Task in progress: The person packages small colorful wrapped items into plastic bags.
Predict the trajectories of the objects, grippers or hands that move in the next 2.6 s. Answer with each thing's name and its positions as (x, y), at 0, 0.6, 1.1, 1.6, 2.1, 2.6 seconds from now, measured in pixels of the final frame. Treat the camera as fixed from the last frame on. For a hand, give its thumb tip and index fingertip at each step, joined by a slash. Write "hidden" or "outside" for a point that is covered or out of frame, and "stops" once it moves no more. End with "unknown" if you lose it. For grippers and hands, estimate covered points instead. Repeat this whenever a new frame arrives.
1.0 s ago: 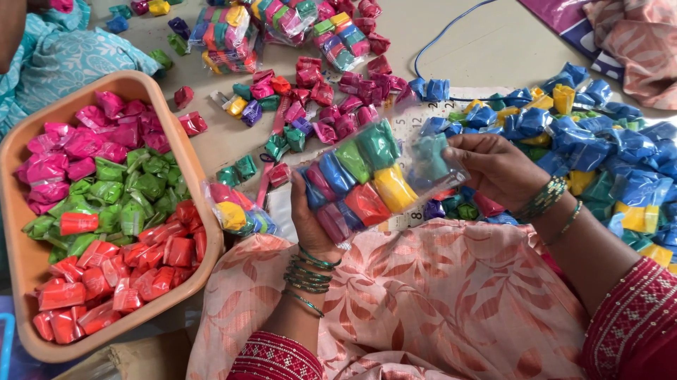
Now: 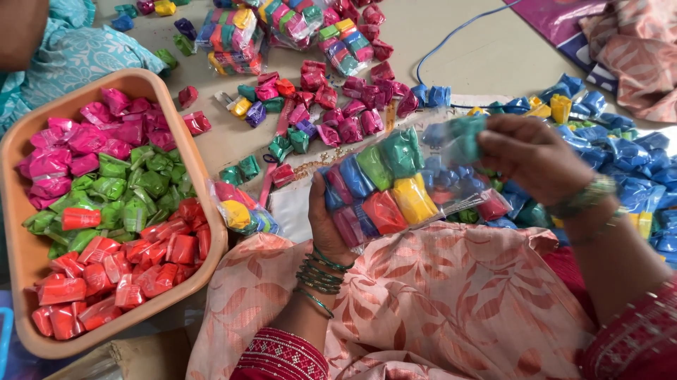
clear plastic bag of colorful packets: (383, 186) (374, 187) (373, 188) (370, 184) (358, 181) (338, 178)
teal wrapped packet: (463, 139) (469, 169) (414, 210) (416, 200) (389, 204) (363, 196)
left hand: (312, 172)/(361, 153) (309, 183)/(347, 155) (308, 178)/(334, 152) (303, 178)/(332, 149) (296, 176)/(324, 153) (278, 177)/(324, 145)
right hand: (490, 135)/(476, 135) (511, 157)/(489, 146) (434, 213)/(431, 189) (434, 198)/(439, 185) (405, 208)/(403, 193) (377, 227)/(375, 196)

